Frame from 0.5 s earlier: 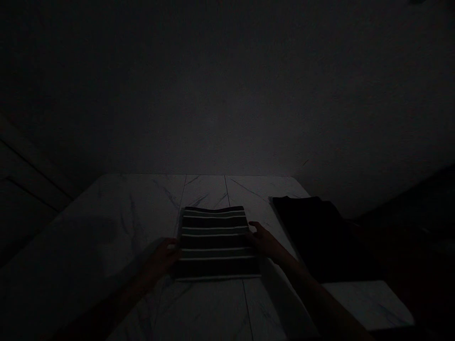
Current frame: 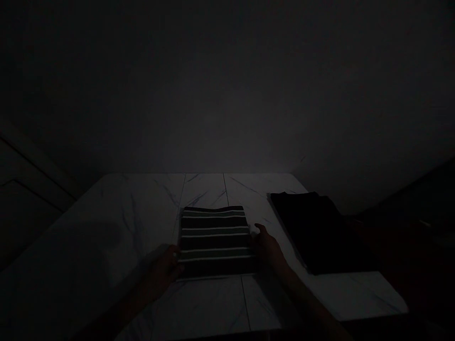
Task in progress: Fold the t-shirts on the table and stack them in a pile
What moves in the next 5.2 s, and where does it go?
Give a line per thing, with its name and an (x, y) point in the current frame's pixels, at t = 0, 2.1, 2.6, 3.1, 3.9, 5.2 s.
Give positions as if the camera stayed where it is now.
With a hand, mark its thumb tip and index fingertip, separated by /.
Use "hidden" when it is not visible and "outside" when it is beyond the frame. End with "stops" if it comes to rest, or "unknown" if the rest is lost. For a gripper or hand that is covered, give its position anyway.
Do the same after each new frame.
striped t-shirt: (215, 242) (270, 260) (340, 167) (323, 218) (338, 220) (326, 231)
right hand: (251, 236)/(253, 224) (313, 246)/(309, 230) unknown

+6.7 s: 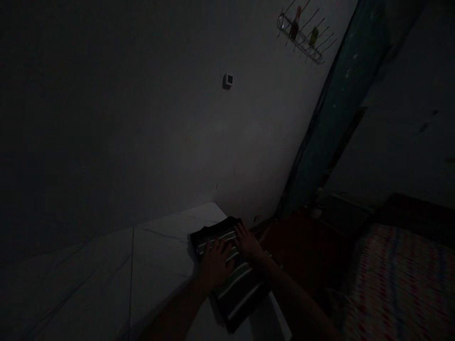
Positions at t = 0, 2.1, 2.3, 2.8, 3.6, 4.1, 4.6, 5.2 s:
striped t-shirt: (231, 272) (240, 251) (207, 242) outside outside outside outside outside
right hand: (233, 239)/(233, 227) (258, 245)/(257, 242) (223, 228)/(220, 226) (52, 244)/(72, 231) outside unknown

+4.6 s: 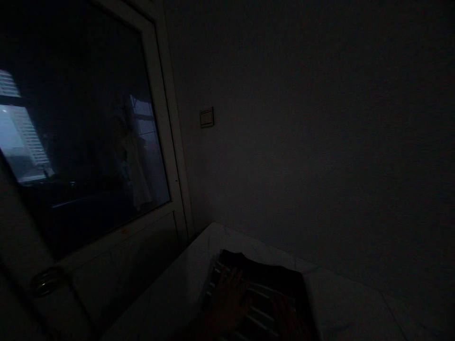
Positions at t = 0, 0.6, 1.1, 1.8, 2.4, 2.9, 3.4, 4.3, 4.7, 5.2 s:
striped t-shirt: (256, 303) (247, 323) (247, 326) (249, 330) outside outside outside outside outside outside
left hand: (250, 302)/(251, 282) (221, 266)/(218, 257) (216, 264)/(217, 259) (216, 264)/(218, 259) (185, 288)/(185, 280) outside/(189, 339) outside/(230, 306) unknown
right hand: (271, 330)/(265, 302) (282, 299)/(284, 282) (289, 294)/(286, 285) (286, 295)/(282, 292) outside outside outside/(251, 322) outside (283, 320)/(280, 295) (293, 310)/(286, 302)

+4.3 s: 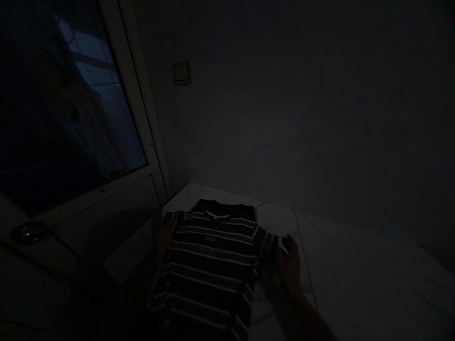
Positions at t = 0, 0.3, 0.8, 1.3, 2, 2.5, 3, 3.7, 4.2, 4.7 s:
striped t-shirt: (210, 270) (209, 264) (206, 259) (131, 253) (171, 221) (169, 229) stops
black t-shirt: (227, 208) (227, 208) (227, 208) (227, 208) (227, 208) (216, 239) (257, 253) (258, 248) (266, 253) (242, 318)
right hand: (274, 243)/(282, 235) (239, 230)/(239, 219) (245, 223)/(242, 221) (180, 239)/(175, 236) (218, 197)/(217, 191) (234, 225)/(244, 216) (280, 239)/(291, 230) (279, 229)/(282, 224) (289, 228)/(283, 222) outside/(263, 328)

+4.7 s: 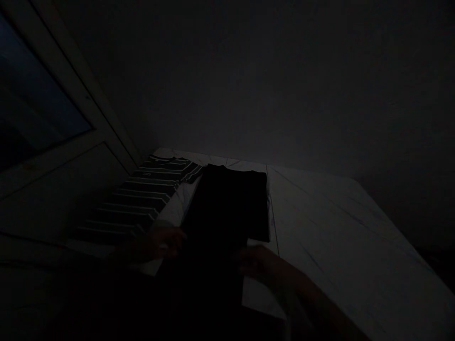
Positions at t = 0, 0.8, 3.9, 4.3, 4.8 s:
black t-shirt: (210, 260) (209, 234) (108, 183) (130, 197) (132, 204)
left hand: (184, 242)/(190, 232) (167, 182)/(169, 175) (96, 138)/(87, 130) (151, 181)/(152, 174) (147, 179)/(149, 173)
right hand: (241, 268)/(231, 261) (295, 221)/(303, 213) (176, 147)/(176, 148) (162, 182)/(163, 173) (178, 187)/(178, 175)

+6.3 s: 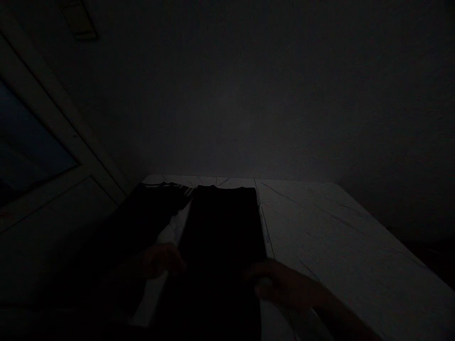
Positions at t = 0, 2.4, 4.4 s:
black t-shirt: (217, 270) (212, 262) (139, 226)
left hand: (177, 246)/(181, 237) (181, 220)/(182, 211) unknown
right hand: (254, 296)/(238, 281) (251, 235)/(247, 223) (169, 184)/(169, 178)

